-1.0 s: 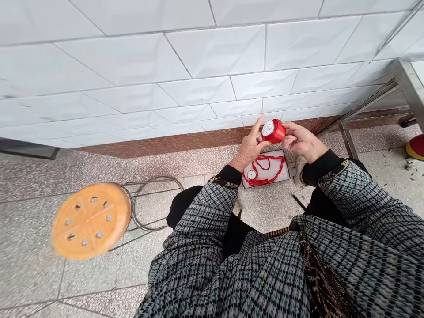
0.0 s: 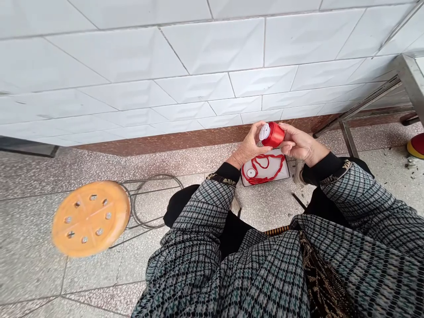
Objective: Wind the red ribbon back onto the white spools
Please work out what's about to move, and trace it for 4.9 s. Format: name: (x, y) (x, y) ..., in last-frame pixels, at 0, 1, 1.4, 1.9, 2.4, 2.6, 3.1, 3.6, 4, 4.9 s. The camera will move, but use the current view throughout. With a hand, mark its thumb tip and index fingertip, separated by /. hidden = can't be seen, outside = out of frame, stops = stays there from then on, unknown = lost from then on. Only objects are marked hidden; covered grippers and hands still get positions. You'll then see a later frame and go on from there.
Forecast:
white spool with red ribbon: (272, 134) (275, 120) (273, 122) (277, 127) (275, 132) (276, 134) (271, 132) (279, 119) (276, 122) (276, 132)
left hand: (276, 151)/(265, 125) (276, 133)/(272, 134) (274, 133)/(270, 136) (275, 138)/(270, 146) (274, 142)/(264, 152) (273, 143)/(263, 145) (274, 142)/(268, 120) (275, 138)/(270, 133) (275, 133)/(271, 135) (274, 143)/(266, 151)
right hand: (273, 123)/(276, 129) (271, 119)/(275, 125) (270, 122)/(275, 128) (278, 117)/(283, 124) (278, 126)/(282, 126) (278, 128)/(280, 127) (273, 123)/(276, 130) (275, 117)/(279, 125) (271, 120)/(275, 125) (278, 125)/(278, 127)

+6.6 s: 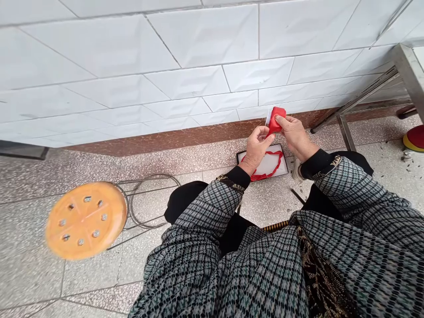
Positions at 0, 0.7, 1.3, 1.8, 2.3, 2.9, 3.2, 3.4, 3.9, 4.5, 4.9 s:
white spool with red ribbon: (276, 118) (276, 122) (281, 115) (321, 97) (347, 92) (297, 92) (280, 96) (272, 101) (269, 117) (272, 121) (274, 129)
left hand: (274, 135)/(269, 133) (275, 136)/(272, 141) (276, 141)/(274, 146) (265, 245)/(262, 246) unknown
right hand: (271, 113)/(275, 122) (275, 116)/(277, 122) (282, 101)/(285, 114) (329, 92)/(326, 95) (353, 84)/(349, 92) (288, 95)/(291, 102) (274, 104)/(277, 111) (267, 108)/(271, 114) (268, 106)/(273, 112) (275, 113)/(278, 115) (273, 121)/(277, 122)

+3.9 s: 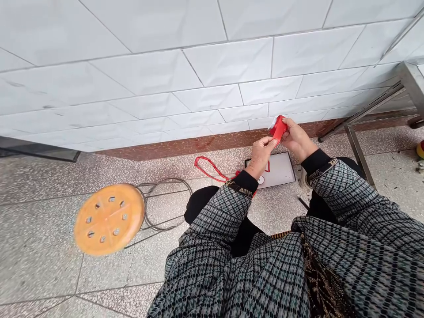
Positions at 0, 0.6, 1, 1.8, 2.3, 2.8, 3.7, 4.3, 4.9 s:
white spool with red ribbon: (278, 126) (281, 131) (282, 138) (279, 129) (280, 133) (280, 141) (283, 137) (283, 137) (279, 140)
left hand: (277, 139)/(277, 143) (273, 143)/(273, 137) (281, 152)/(281, 130) (279, 142)/(273, 131) (275, 146)/(272, 128) (281, 157)/(278, 134) (284, 146)/(277, 127) (280, 149)/(279, 130) (278, 154)/(279, 129)
right hand: (277, 117)/(282, 122) (284, 123)/(287, 125) (282, 131)/(286, 132) (279, 127)/(285, 127) (284, 131)/(289, 127) (281, 136)/(284, 134) (284, 127)/(288, 129) (285, 130)/(285, 130) (283, 131)/(283, 133)

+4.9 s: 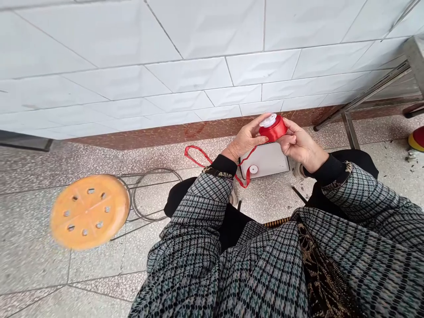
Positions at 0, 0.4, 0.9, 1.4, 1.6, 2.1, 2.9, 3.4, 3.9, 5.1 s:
white spool with red ribbon: (272, 127) (265, 145) (262, 146) (269, 141) (271, 141) (271, 144) (291, 128) (290, 127) (285, 134) (285, 137)
left hand: (270, 142)/(273, 115) (264, 153)/(269, 134) (259, 147)/(264, 142) (264, 136)/(262, 144) (265, 137)/(268, 151) (272, 146)/(265, 147) (276, 127)/(276, 131) (278, 135)/(276, 133) (288, 133)/(279, 140) (281, 144)/(275, 145)
right hand: (277, 117)/(277, 120) (272, 136)/(269, 150) (261, 154)/(252, 137) (270, 137)/(259, 132) (273, 134)/(261, 132) (271, 140)/(259, 136) (290, 123)/(280, 113) (293, 121)/(279, 114) (283, 130)/(272, 124) (285, 131)/(273, 124)

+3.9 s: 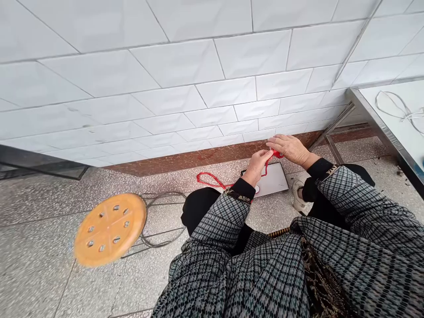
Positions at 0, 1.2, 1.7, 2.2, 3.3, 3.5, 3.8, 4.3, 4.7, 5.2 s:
white spool with red ribbon: (276, 151) (276, 153) (279, 145) (276, 144) (267, 145) (266, 147) (265, 148) (271, 151) stops
left hand: (276, 149)/(272, 155) (272, 158)/(269, 159) (272, 153)/(268, 165) (273, 153)/(271, 164) (263, 150)/(259, 158) (261, 153)/(257, 160) (261, 153)/(258, 159) (271, 155)/(267, 158) (271, 159)/(269, 160) (269, 161)/(263, 162)
right hand: (275, 149)/(266, 145) (277, 150)/(267, 145) (283, 142)/(271, 135) (272, 142)/(270, 136) (264, 146)/(267, 148) (267, 148)/(265, 139) (271, 144)/(263, 138) (271, 147)/(264, 142) (272, 151)/(265, 148) (274, 147)/(267, 145)

